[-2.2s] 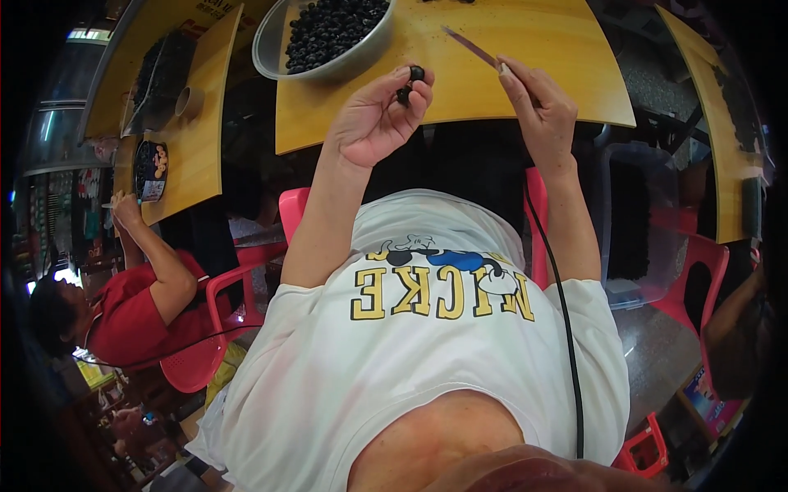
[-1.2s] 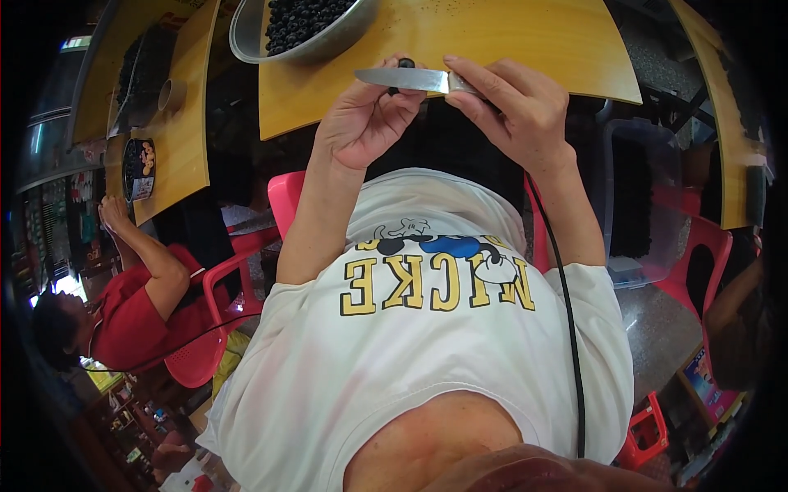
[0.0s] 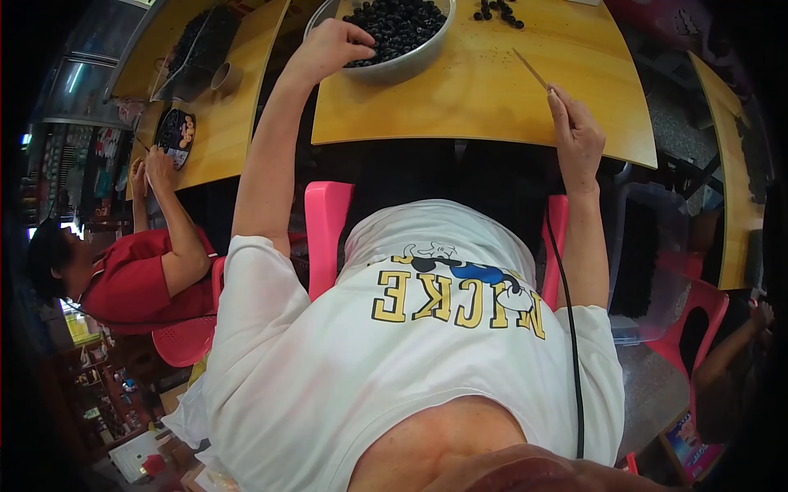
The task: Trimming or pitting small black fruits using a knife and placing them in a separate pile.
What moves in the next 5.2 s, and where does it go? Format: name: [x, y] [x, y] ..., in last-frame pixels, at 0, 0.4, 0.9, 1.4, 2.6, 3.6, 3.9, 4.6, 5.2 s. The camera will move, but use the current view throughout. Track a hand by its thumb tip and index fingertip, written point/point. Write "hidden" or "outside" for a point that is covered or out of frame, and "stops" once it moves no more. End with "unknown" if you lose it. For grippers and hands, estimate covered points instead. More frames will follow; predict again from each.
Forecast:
small steel knife: [544, 84] [543, 83] [536, 84] [491, 129] [534, 82] [488, 123] [486, 125] [546, 84] [540, 87]
few small black fruits: hidden hidden [437, 74] [468, 102] [459, 103] [460, 105] [464, 110] [458, 124] [374, 15]
left hand: [370, 47]/[371, 39] [370, 50]/[371, 42] [426, 61]/[447, 52] [451, 88]/[466, 87] [446, 101]/[462, 91] [442, 107]/[458, 95] [443, 109]/[458, 99] [450, 117]/[476, 106] outside
right hand: [553, 99]/[555, 89] [553, 98]/[554, 88] [548, 100]/[548, 89] [503, 144]/[510, 112] [545, 102]/[550, 87] [503, 137]/[506, 109] [497, 141]/[501, 112] [555, 99]/[558, 86] [553, 101]/[555, 92]

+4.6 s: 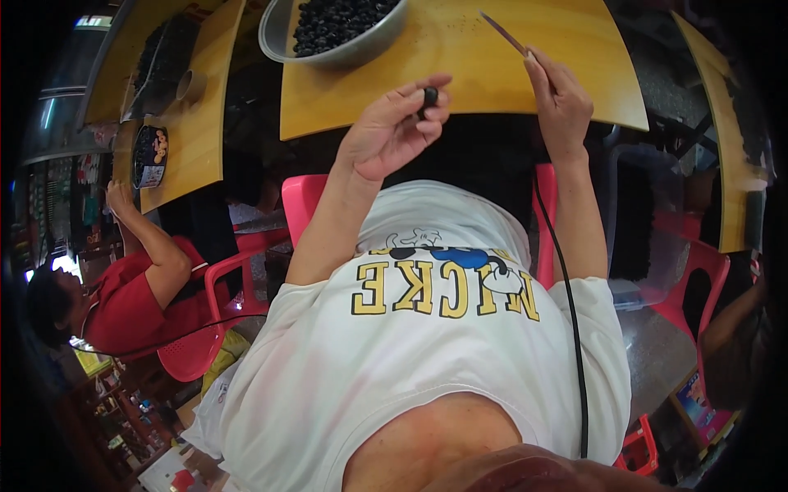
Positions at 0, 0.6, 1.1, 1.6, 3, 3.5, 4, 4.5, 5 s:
small steel knife: [521, 48] [515, 52] [520, 47] [511, 53] [461, 99] [462, 97] [513, 50] stops
few small black fruits: [427, 100] outside hidden hidden hidden hidden hidden hidden hidden
few small black fruits: hidden hidden hidden hidden [443, 78] [436, 79] [422, 84] hidden hidden
left hand: [418, 94]/[445, 79] outside [355, 23]/[356, 18] [355, 31]/[358, 32] [421, 72]/[440, 67] [410, 78]/[432, 65] [407, 79]/[429, 66] [341, 9]/[345, 4] outside
right hand: [532, 63]/[534, 49] [530, 66]/[532, 56] [531, 61]/[532, 53] [522, 66]/[525, 55] [475, 117]/[481, 81] [476, 113]/[479, 80] [527, 64]/[529, 49] stops

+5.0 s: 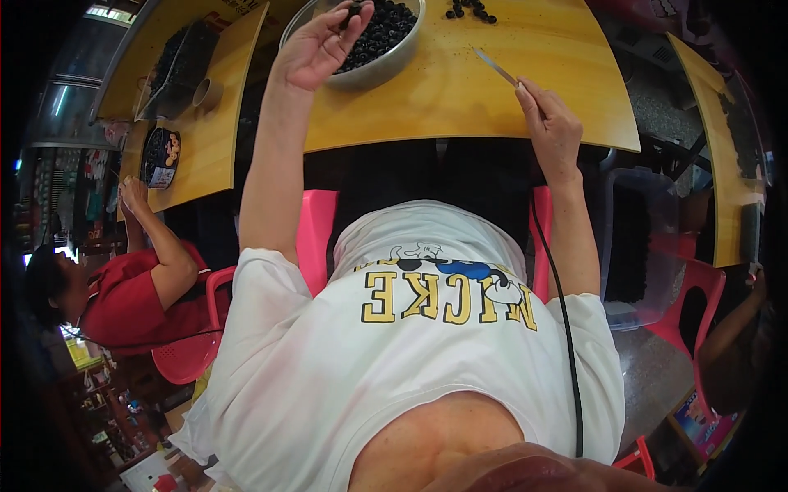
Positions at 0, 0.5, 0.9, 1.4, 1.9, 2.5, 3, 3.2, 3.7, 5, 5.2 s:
small steel knife: [511, 80] [509, 82] [486, 99] [466, 118] [468, 118] [520, 77] [510, 81] [510, 81] [505, 86] [524, 75] [513, 78]
few small black fruits: [351, 14] [435, 92] [442, 94] [448, 102] [444, 104] [426, 99] hidden hidden hidden hidden hidden
few small black fruits: hidden hidden hidden hidden hidden hidden hidden hidden [400, 59] [429, 110] [428, 111]
left hand: [334, 14]/[349, 8] [423, 83]/[437, 79] [429, 93]/[439, 85] [429, 98]/[443, 90] [428, 100]/[441, 93] [408, 90]/[426, 83] [361, 53]/[365, 45] [359, 59]/[361, 51] [380, 59]/[399, 49] [413, 109]/[425, 96] [421, 105]/[442, 94]
right hand: [521, 92]/[525, 82] [520, 95]/[522, 82] [499, 114]/[502, 94] [480, 133]/[481, 105] [480, 133]/[482, 105] [529, 93]/[532, 80] [522, 94]/[523, 83] [521, 93]/[523, 83] [514, 99]/[515, 86] [521, 95]/[526, 78] [526, 91]/[527, 78]

